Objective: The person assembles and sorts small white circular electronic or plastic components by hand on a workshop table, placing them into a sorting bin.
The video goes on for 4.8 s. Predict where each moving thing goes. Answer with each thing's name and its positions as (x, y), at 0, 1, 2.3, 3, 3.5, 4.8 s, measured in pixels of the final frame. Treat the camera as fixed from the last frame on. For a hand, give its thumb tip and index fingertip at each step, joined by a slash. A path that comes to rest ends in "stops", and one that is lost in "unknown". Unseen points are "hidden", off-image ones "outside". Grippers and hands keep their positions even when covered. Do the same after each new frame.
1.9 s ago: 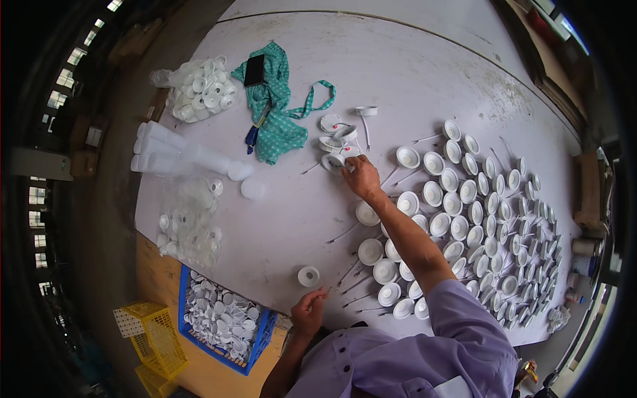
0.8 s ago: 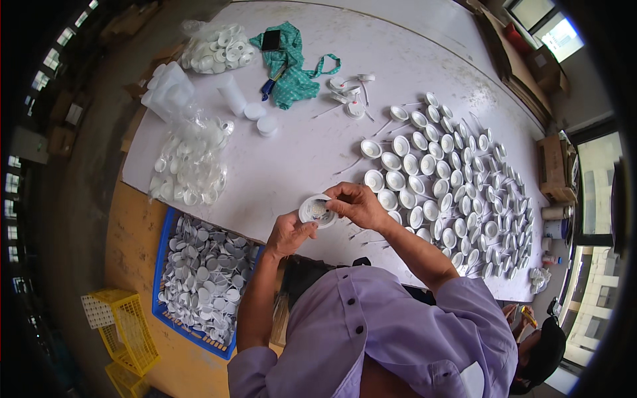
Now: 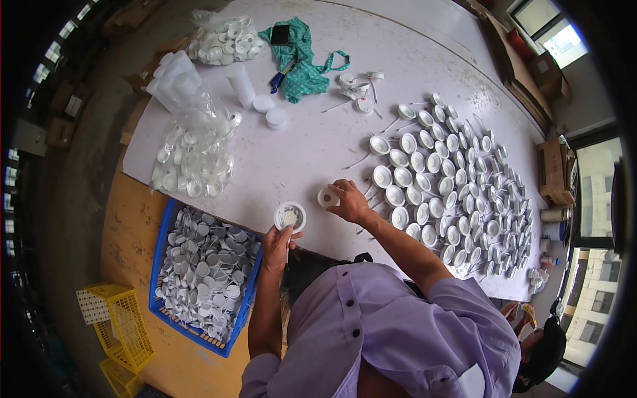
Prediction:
white round lamp housing with wire: (290, 216) (327, 208) (409, 188) (492, 130) (483, 127) (481, 126)
white reflector cone with centre hole: (327, 197) (326, 206) (407, 188) (490, 130) (482, 127) (481, 126)
left hand: (288, 226)/(291, 222) (321, 215)/(323, 212) (387, 191)/(386, 191) (388, 159)/(386, 156) (374, 208)/(375, 206) (386, 159)/(377, 141)
right hand: (331, 211)/(330, 188) (330, 221)/(334, 190) (389, 204)/(409, 176) (477, 132)/(487, 130) (474, 130)/(480, 135) (413, 133)/(424, 96)

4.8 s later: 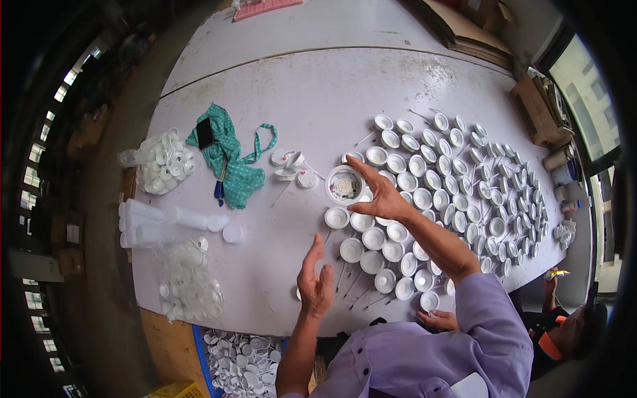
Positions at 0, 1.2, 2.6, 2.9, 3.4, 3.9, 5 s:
white round lamp housing with wire: (344, 185) (301, 326) (322, 307) (326, 300) (330, 297) (337, 293) (362, 130)
white reflector cone with centre hole: hidden (309, 287) (322, 307) (326, 301) (330, 298) (337, 294) (361, 129)
left hand: (329, 267)/(317, 242) (300, 337)/(304, 330) (309, 309)/(315, 302) (313, 307)/(319, 300) (322, 305)/(322, 295) (328, 296)/(332, 296) (305, 295)/(307, 291)
right hand: (352, 213)/(350, 158) (316, 295)/(307, 275) (328, 312)/(325, 289) (328, 302)/(328, 289) (334, 301)/(330, 286) (340, 314)/(341, 276) (355, 138)/(368, 139)

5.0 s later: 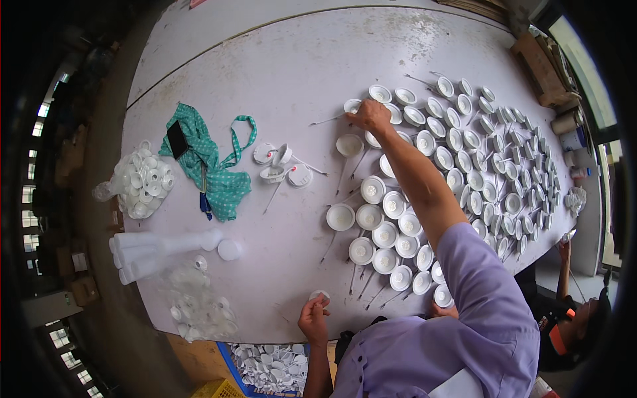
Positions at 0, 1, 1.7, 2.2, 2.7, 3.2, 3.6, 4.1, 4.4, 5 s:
white round lamp housing with wire: (299, 175) (299, 175) (299, 175) (290, 206) (268, 340) (282, 363) (282, 360) (278, 345) (300, 327) (311, 327)
short stack of translucent white discs: (230, 249) (230, 249) (230, 249) (230, 249) (230, 249) (232, 244) (248, 282) (325, 322) (366, 315) (382, 321)
left hand: (317, 304)/(318, 298) (314, 326)/(316, 319) (314, 343)/(317, 337) (302, 334)/(308, 325) (270, 334)/(280, 329) (285, 358)/(291, 354) (285, 355)/(292, 352) (284, 342)/(292, 337) (309, 325)/(318, 323) (326, 336)/(330, 328)
right hand: (347, 118)/(363, 116) (304, 226)/(302, 209) (300, 188)/(307, 163) (300, 201)/(301, 193) (310, 355)/(293, 359) (240, 261)/(230, 227) (261, 286)/(244, 275) (332, 326)/(321, 323) (371, 317)/(361, 308) (385, 320)/(380, 301)

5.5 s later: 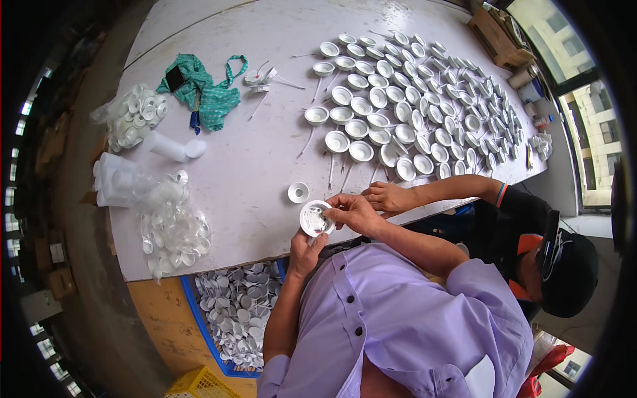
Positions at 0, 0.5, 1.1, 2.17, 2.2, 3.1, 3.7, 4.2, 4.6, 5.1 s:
white round lamp housing with wire: (317, 218) (301, 220) (280, 225) (294, 213) (295, 212) (310, 202) (318, 186) (326, 91) (317, 82) (320, 83)
white reflector cone with centre hole: (298, 192) (298, 192) (299, 193) (294, 212) (295, 211) (310, 202) (317, 187) (325, 92) (317, 83) hidden
left hand: (325, 235)/(321, 221) (307, 232)/(306, 220) (285, 237)/(284, 229) (298, 225)/(296, 214) (299, 224)/(296, 215) (307, 210)/(307, 201) (317, 198)/(319, 194) (284, 197)/(276, 193) (302, 232)/(299, 226) (301, 235)/(301, 230)
right hand: (325, 213)/(324, 212) (312, 216)/(314, 211) (307, 207)/(296, 182) (308, 226)/(291, 196) (308, 224)/(293, 194) (319, 197)/(315, 189) (330, 206)/(309, 172) (327, 109)/(322, 83) (316, 95)/(319, 78) (306, 86)/(309, 74)

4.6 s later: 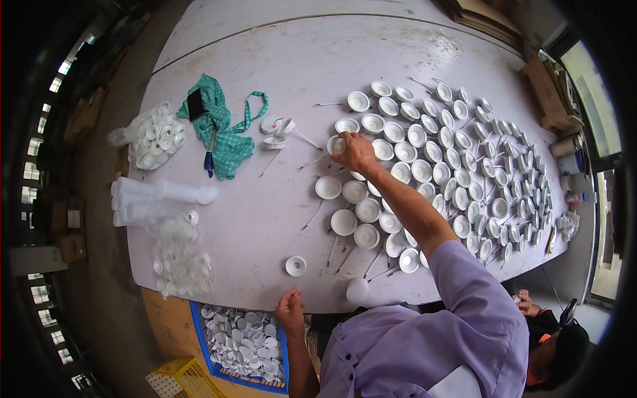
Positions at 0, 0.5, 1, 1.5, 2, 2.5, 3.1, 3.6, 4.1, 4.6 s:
white round lamp housing with wire: (287, 126) (287, 126) (291, 122) (276, 237) (271, 285) (259, 293) (256, 301) (265, 295) (273, 299) (283, 294)
white reflector cone with centre hole: (296, 266) (296, 266) (296, 266) (296, 266) (296, 266) (296, 266) (299, 259) (286, 275) (275, 297) (285, 290)
left hand: (295, 297)/(294, 289) (294, 300)/(295, 294) (290, 313)/(290, 308) (293, 257)/(288, 238) (283, 288)/(280, 274) (273, 296)/(267, 283) (268, 305)/(266, 294) (274, 300)/(272, 289) (278, 296)/(282, 285) (288, 292)/(290, 284)
right hand: (334, 158)/(342, 136) (325, 148)/(331, 132) (306, 127)/(310, 126) (302, 238)/(304, 235) (290, 293)/(295, 296) (306, 270)/(302, 249) (308, 271)/(299, 248) (294, 285)/(287, 258) (291, 308)/(272, 284) (295, 285)/(293, 271)

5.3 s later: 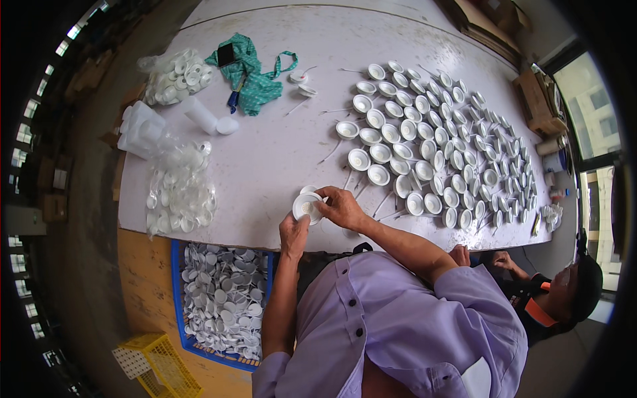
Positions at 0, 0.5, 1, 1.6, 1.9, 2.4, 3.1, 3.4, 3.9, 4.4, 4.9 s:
white round lamp housing with wire: (309, 208) (320, 199) (359, 102) (352, 73) stops
white round lamp housing with wire: (308, 91) (308, 91) (308, 91) (308, 91) (308, 91) (302, 100) (314, 183) (307, 190) (301, 199) (296, 201) (286, 201)
white reflector cone with centre hole: (309, 208) (319, 199) (359, 103) (352, 73) stops
left hand: (307, 216)/(308, 209) (316, 213)/(319, 211) (298, 204)/(291, 198) (296, 259)/(294, 256) (298, 252)/(297, 247) (300, 231)/(294, 225) (318, 198)/(313, 180) (311, 208)/(301, 190) (305, 215)/(295, 198) stops
right hand: (317, 204)/(315, 194) (327, 219)/(311, 186) (354, 123)/(353, 96) (352, 86)/(350, 72) (325, 89)/(330, 74) (300, 117)/(305, 86) (315, 205)/(308, 159) (318, 193)/(311, 173) (306, 193)/(306, 195) (304, 195)/(306, 193) (299, 197)/(301, 205)

